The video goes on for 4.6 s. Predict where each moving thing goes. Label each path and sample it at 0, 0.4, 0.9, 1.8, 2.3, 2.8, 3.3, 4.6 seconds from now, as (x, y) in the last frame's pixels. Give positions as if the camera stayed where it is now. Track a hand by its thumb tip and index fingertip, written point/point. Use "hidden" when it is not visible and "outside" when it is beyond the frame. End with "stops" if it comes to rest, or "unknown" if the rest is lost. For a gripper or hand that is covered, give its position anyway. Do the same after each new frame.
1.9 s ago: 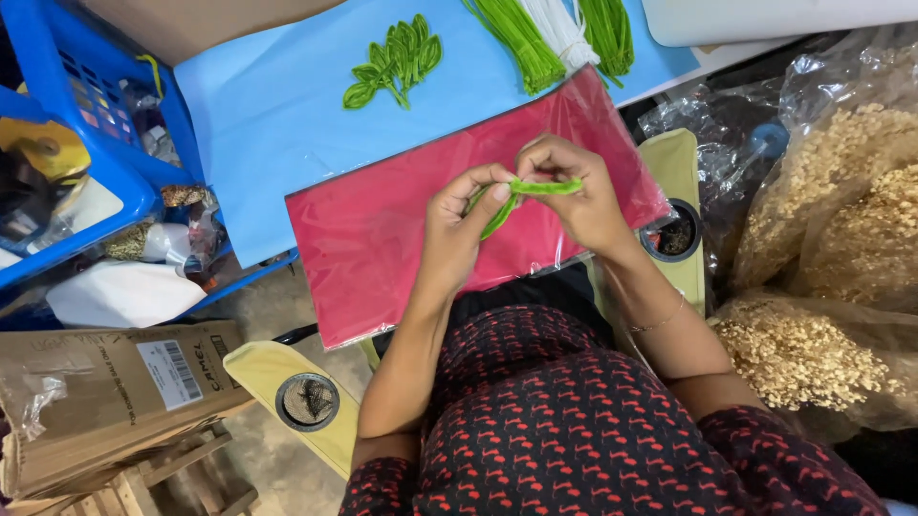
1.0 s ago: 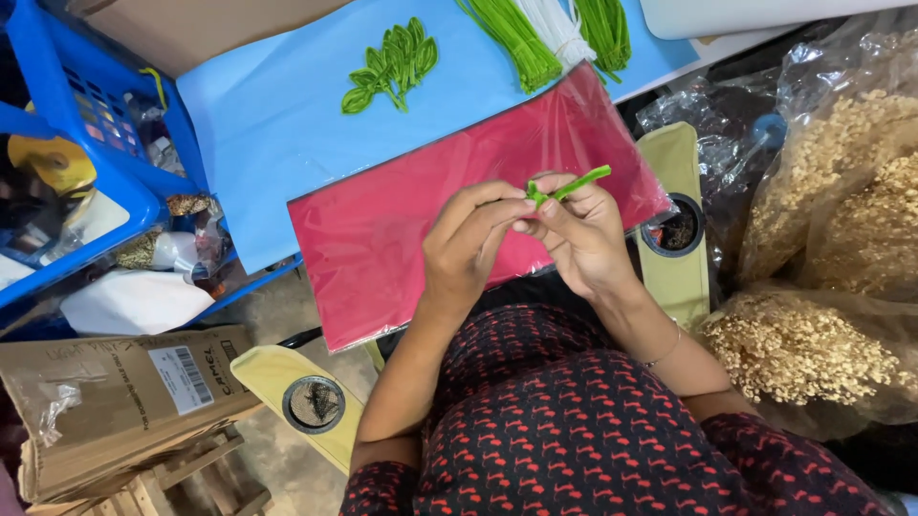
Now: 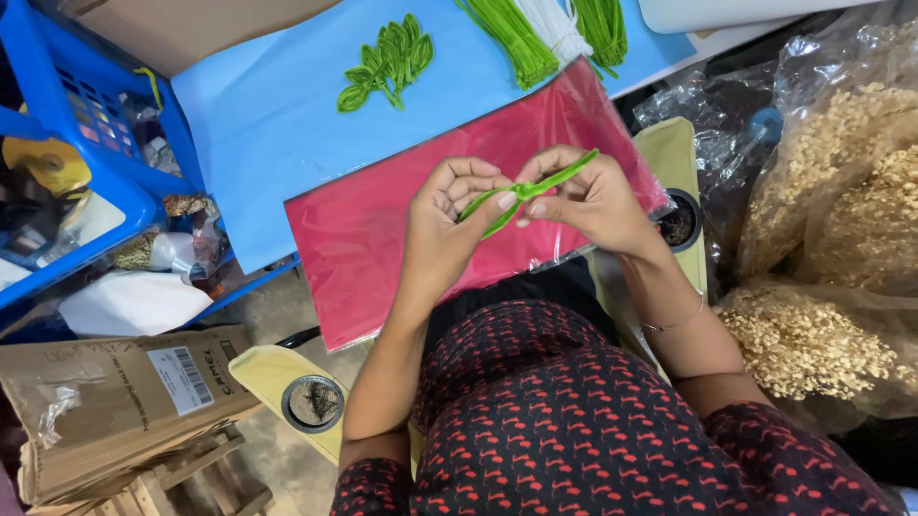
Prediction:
green pipe cleaner leaf: (522, 192) (532, 214) (531, 229) (500, 171) (502, 170) (497, 154) (489, 154) (486, 157)
left hand: (511, 199)/(493, 172) (520, 215)/(504, 178) (521, 231)/(514, 185) (502, 181)/(485, 147) (498, 166)/(493, 161) (492, 146)/(501, 131) (474, 138)/(479, 113) (502, 163)/(494, 141)
right hand: (526, 208)/(522, 181) (522, 221)/(526, 206) (523, 232)/(526, 222) (519, 175)/(518, 144) (513, 150)/(523, 143) (509, 131)/(508, 128) (498, 121)/(497, 115) (497, 123)/(497, 127)

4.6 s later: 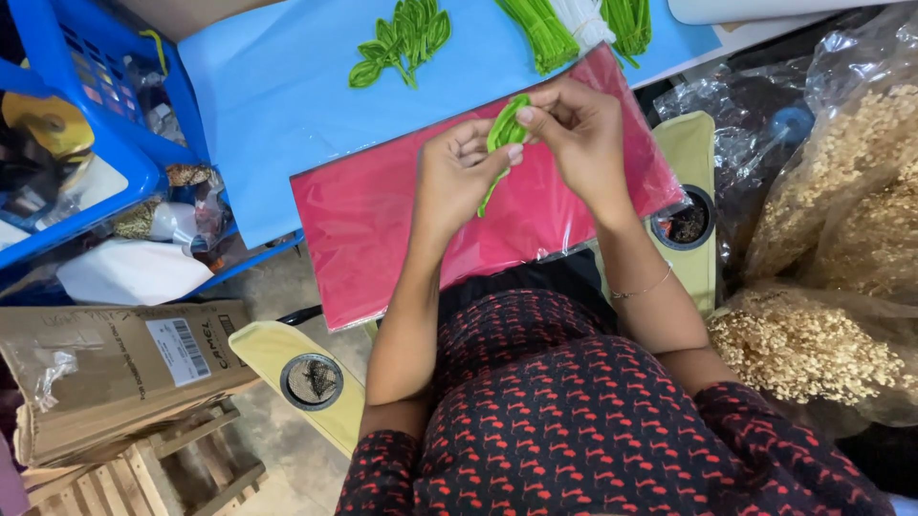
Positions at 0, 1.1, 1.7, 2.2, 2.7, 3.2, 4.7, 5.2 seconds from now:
green pipe cleaner leaf: (503, 142) (504, 153) (518, 182) (509, 144) (519, 148) (523, 152) (474, 105) (470, 125)
left hand: (520, 148)/(512, 126) (508, 155)/(524, 153) (519, 179)/(529, 184) (514, 143)/(521, 133) (507, 123)/(511, 94) (513, 113)/(532, 99) (490, 103)/(491, 91) (486, 116)/(485, 103)
right hand: (518, 106)/(517, 111) (520, 113)/(507, 110) (547, 163)/(542, 157) (536, 139)/(541, 113) (529, 105)/(531, 90) (530, 112)/(533, 110) (487, 171)/(485, 188) (496, 205)/(505, 202)

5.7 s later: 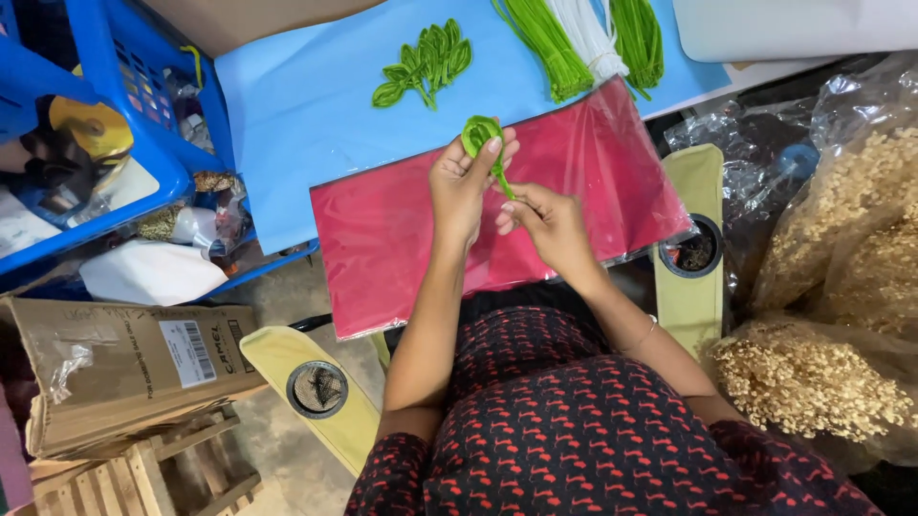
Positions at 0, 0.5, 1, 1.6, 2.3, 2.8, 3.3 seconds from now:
green pipe cleaner leaf: (486, 149) (490, 151) (519, 175) (519, 174) (520, 172) (511, 175) (511, 181)
left hand: (499, 142)/(496, 127) (501, 141)/(495, 123) (528, 163)/(522, 150) (518, 168)/(516, 143) (507, 162)/(514, 134) (507, 160)/(514, 138) (511, 166)/(519, 152)
right hand: (504, 204)/(496, 189) (510, 205)/(502, 183) (533, 153)/(534, 147) (522, 153)/(528, 142) (532, 145)/(521, 133) (519, 153)/(517, 132) (526, 158)/(516, 144)

